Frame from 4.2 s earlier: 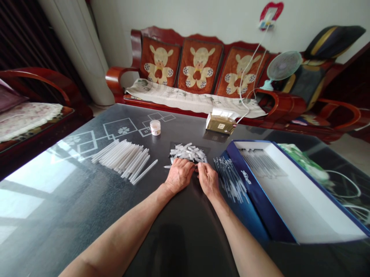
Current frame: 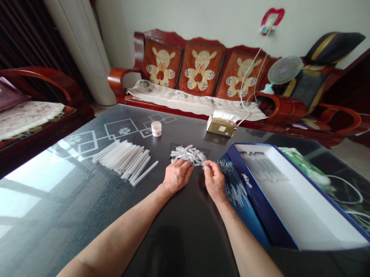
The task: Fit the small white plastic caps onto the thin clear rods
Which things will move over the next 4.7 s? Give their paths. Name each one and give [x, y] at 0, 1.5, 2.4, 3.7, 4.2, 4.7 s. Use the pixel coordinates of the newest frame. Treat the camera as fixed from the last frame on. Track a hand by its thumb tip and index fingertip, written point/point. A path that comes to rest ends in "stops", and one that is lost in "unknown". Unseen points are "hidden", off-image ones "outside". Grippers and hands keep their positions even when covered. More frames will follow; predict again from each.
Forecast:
translucent white pen barrel: [183, 165] [186, 166] [185, 168] [189, 168] [189, 168] [194, 167]
small white plastic cap: [204, 164] [199, 166] [198, 169] [198, 168] [198, 168] [202, 169]
left hand: [192, 167]/[192, 164] [192, 169]/[193, 166] [191, 169]/[194, 169] [194, 170]/[192, 174] [193, 171]/[194, 173] [194, 169]/[196, 163]
right hand: [207, 167]/[205, 162] [202, 167]/[202, 163] [200, 167]/[202, 167] [201, 165]/[200, 165] [200, 165]/[199, 166] [199, 168]/[199, 168]

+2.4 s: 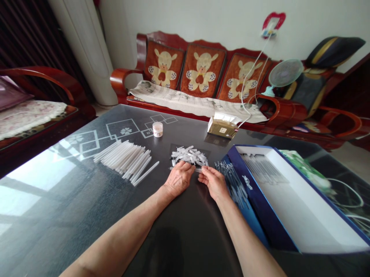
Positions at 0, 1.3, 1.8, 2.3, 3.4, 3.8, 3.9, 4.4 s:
translucent white pen barrel: [186, 169] [189, 169] [190, 169] [194, 168] [250, 168] hidden hidden hidden
translucent white pen barrel: [146, 174] [146, 174] [146, 174] [146, 174] [146, 174] [146, 174] [146, 174] [155, 177]
left hand: [192, 170]/[195, 170] [194, 172]/[193, 175] [193, 172]/[194, 174] [195, 170]/[197, 164] [189, 169]/[195, 162] [190, 170]/[196, 165] [191, 170]/[196, 165] [156, 163]/[157, 164]
right hand: [201, 168]/[203, 168] [202, 166]/[200, 166] [201, 166]/[200, 167] [200, 169]/[200, 169] [245, 169]/[244, 171] [251, 163]/[250, 166] [255, 158]/[251, 159] [194, 177]/[189, 177]

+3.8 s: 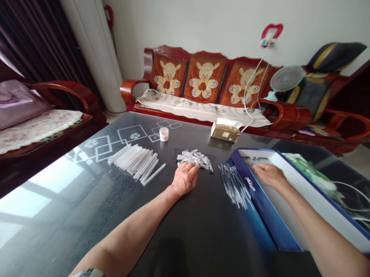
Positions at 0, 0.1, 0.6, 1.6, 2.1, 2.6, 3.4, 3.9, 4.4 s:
translucent white pen barrel: [154, 174] [154, 174] [163, 177] [180, 183] [188, 177] [184, 177] stops
thin clear ink refill: hidden hidden hidden hidden hidden hidden [221, 160] [218, 170] [215, 171]
left hand: [195, 172]/[200, 167] [196, 172]/[201, 167] [164, 165]/[164, 166] [182, 184]/[185, 183] [200, 180]/[201, 177] [199, 179]/[201, 176] [200, 177]/[201, 172] stops
right hand: [254, 166]/[254, 169] [257, 161]/[254, 162] [199, 178]/[194, 178] [202, 175]/[198, 175] [209, 175]/[203, 171] [220, 172]/[223, 174] [221, 163]/[221, 160] [218, 165]/[211, 171] [210, 167]/[203, 170]

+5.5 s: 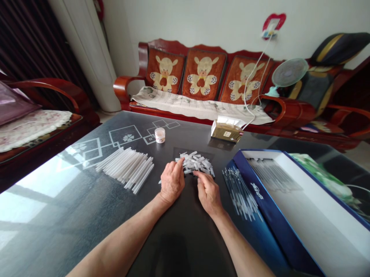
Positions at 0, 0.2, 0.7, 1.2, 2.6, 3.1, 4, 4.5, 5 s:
translucent white pen barrel: [172, 174] [172, 174] [175, 178] [179, 179] [180, 176] stops
left hand: [181, 168]/[185, 159] [181, 167]/[184, 160] [189, 174]/[191, 167] [192, 177]/[195, 172] [194, 176]/[194, 172] [196, 178]/[196, 175] [197, 180]/[197, 178] stops
right hand: [200, 179]/[193, 173] [200, 180]/[193, 175] [199, 180]/[197, 178] [202, 176]/[202, 173] [198, 176]/[197, 172] [200, 177]/[198, 176] [203, 175]/[199, 181] stops

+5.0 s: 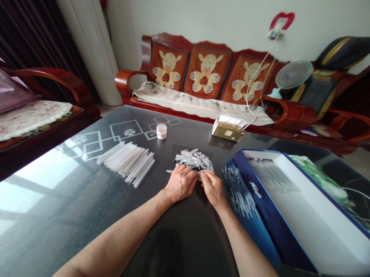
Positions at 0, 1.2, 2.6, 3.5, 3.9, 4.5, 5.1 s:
translucent white pen barrel: [183, 173] [181, 159] [188, 174] stops
small white plastic cap: hidden [207, 168] [205, 170] [202, 172] stops
left hand: [197, 177]/[197, 176] [186, 161]/[188, 157] [196, 176]/[199, 169] [195, 176]/[198, 172] [196, 175]/[195, 180] [195, 176]/[192, 178] [195, 175]/[194, 175]
right hand: [202, 173]/[198, 176] [213, 172]/[208, 169] [212, 167]/[212, 165] [207, 171]/[207, 165] unknown

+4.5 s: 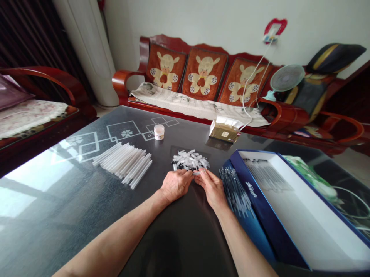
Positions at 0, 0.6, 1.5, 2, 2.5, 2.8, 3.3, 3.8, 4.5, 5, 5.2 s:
translucent white pen barrel: [186, 174] [186, 173] [267, 167] hidden hidden hidden hidden hidden hidden hidden hidden
translucent white pen barrel: hidden hidden [143, 176] [143, 176] [146, 173] [148, 171] [165, 184] [187, 180] [185, 167] stops
left hand: [193, 176]/[190, 179] [192, 176]/[191, 176] [185, 170]/[190, 159] [179, 164]/[183, 158] [161, 166]/[163, 167] [148, 176]/[152, 176] [159, 184]/[168, 185] [186, 183]/[191, 178] [189, 172]/[191, 166] stops
right hand: [202, 171]/[199, 169] [201, 170]/[199, 170] [270, 173]/[266, 172] [259, 170]/[257, 173] [204, 185]/[198, 181] [202, 185]/[197, 183] [202, 185]/[196, 183] [203, 185]/[197, 182] [222, 178]/[227, 171] [218, 183]/[217, 174] [214, 178]/[214, 172]

